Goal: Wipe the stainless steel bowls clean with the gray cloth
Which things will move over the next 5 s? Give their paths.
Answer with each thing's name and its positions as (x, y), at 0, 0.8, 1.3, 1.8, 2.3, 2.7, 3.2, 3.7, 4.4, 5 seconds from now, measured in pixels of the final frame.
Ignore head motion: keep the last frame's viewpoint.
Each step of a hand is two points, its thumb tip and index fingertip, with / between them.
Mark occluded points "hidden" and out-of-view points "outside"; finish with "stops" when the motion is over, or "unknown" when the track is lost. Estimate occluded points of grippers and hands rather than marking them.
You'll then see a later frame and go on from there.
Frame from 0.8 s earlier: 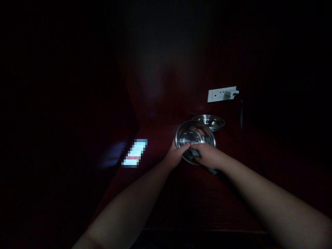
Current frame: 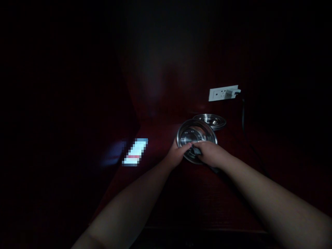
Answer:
left hand: (192, 144)/(186, 133) (184, 137)/(188, 136) (185, 138)/(187, 136) (191, 143)/(189, 137) (189, 141)/(189, 138) (190, 141)/(188, 136) (189, 141)/(189, 136) (190, 142)/(189, 135) (186, 139)/(186, 135) (193, 146)/(192, 139)
right hand: (199, 155)/(191, 150) (192, 156)/(188, 154) (198, 154)/(194, 151) (193, 157)/(187, 151) (195, 156)/(189, 151) (196, 156)/(190, 152) (193, 157)/(188, 153) (197, 155)/(191, 151) (194, 156)/(189, 152) (192, 156)/(187, 149)

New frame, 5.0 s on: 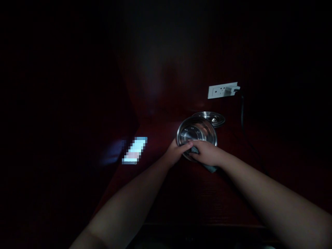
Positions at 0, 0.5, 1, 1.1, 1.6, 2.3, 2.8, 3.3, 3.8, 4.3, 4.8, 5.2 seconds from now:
stainless steel bowl: (197, 138) (197, 139) (196, 139) (196, 139) (197, 139) (201, 145) (200, 144) stops
gray cloth: (195, 149) (194, 149) (193, 149) (193, 149) (193, 148) (196, 137) (191, 145) (193, 139) (197, 142) (195, 148) (194, 145) (197, 136)

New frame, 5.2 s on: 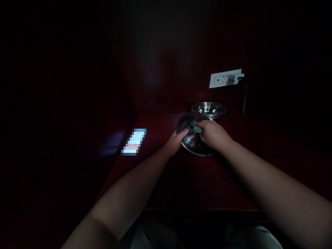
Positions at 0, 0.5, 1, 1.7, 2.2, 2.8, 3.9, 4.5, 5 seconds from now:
stainless steel bowl: (198, 134) (196, 133) (194, 129) (194, 131) (193, 130) (196, 133) hidden (195, 132) (195, 132)
gray cloth: (197, 127) (193, 134) (189, 132) (191, 132) (191, 134) (191, 133) (192, 132) (191, 133) (189, 136)
left hand: (189, 129)/(190, 126) (187, 128)/(188, 125) (185, 127)/(185, 123) (183, 127)/(184, 124) (183, 125)/(182, 123) (184, 126)/(187, 125) unknown
right hand: (201, 132)/(195, 130) (199, 137)/(188, 134) (186, 142)/(178, 134) (188, 137)/(180, 133) (187, 139)/(182, 144) (188, 137)/(181, 131) (190, 138)/(183, 131) (189, 139)/(182, 132) (188, 140)/(186, 144)

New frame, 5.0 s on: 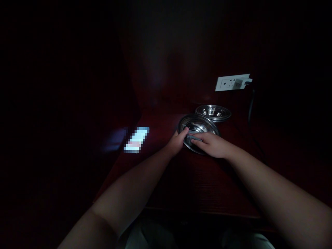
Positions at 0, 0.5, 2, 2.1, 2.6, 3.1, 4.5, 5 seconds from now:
right hand: (192, 141)/(189, 145) (191, 140)/(194, 147) (192, 144)/(197, 148) (192, 144)/(196, 148) (190, 144)/(190, 145) (190, 145)/(191, 146) (194, 142)/(195, 143) (192, 144)/(193, 145)

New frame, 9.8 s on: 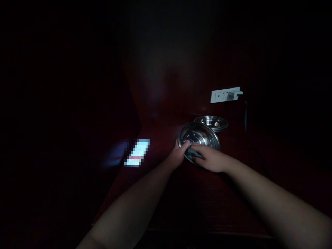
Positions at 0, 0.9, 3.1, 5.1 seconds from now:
gray cloth: (193, 153) (196, 143) (199, 151) (192, 153)
right hand: (195, 159)/(188, 157) (202, 150)/(197, 145) (200, 157)/(199, 155) (192, 163)/(190, 158)

